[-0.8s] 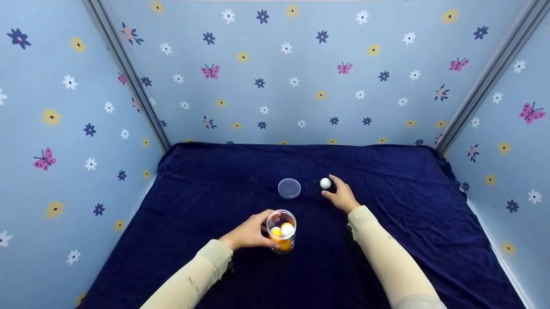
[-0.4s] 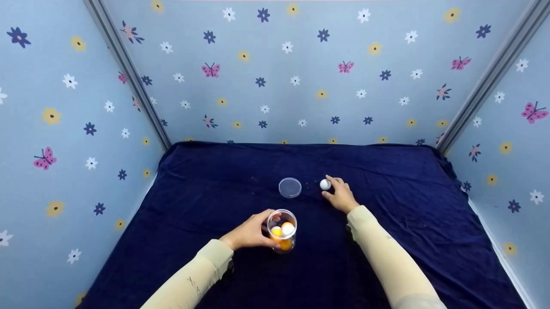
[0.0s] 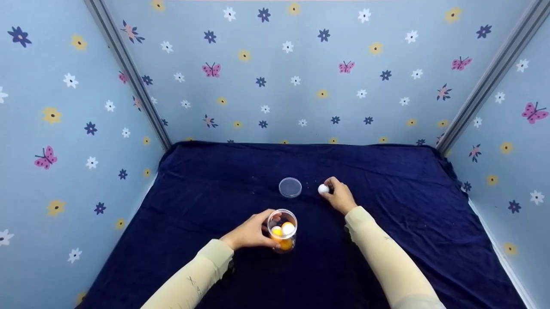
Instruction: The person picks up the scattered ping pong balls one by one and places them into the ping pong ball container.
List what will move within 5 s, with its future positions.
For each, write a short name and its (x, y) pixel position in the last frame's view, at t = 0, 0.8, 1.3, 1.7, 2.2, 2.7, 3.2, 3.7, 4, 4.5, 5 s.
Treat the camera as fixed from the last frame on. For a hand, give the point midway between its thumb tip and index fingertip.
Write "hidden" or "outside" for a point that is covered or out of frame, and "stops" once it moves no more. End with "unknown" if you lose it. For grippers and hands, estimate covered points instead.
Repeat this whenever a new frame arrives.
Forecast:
white ping pong ball: (323, 190) (318, 187) (316, 188) (316, 190) (313, 193) (307, 196) (296, 205) (288, 215) (285, 218) stops
right hand: (317, 184) (312, 183) (310, 183) (308, 185) (305, 187) (300, 192) (290, 201) (282, 211) (279, 214) stops

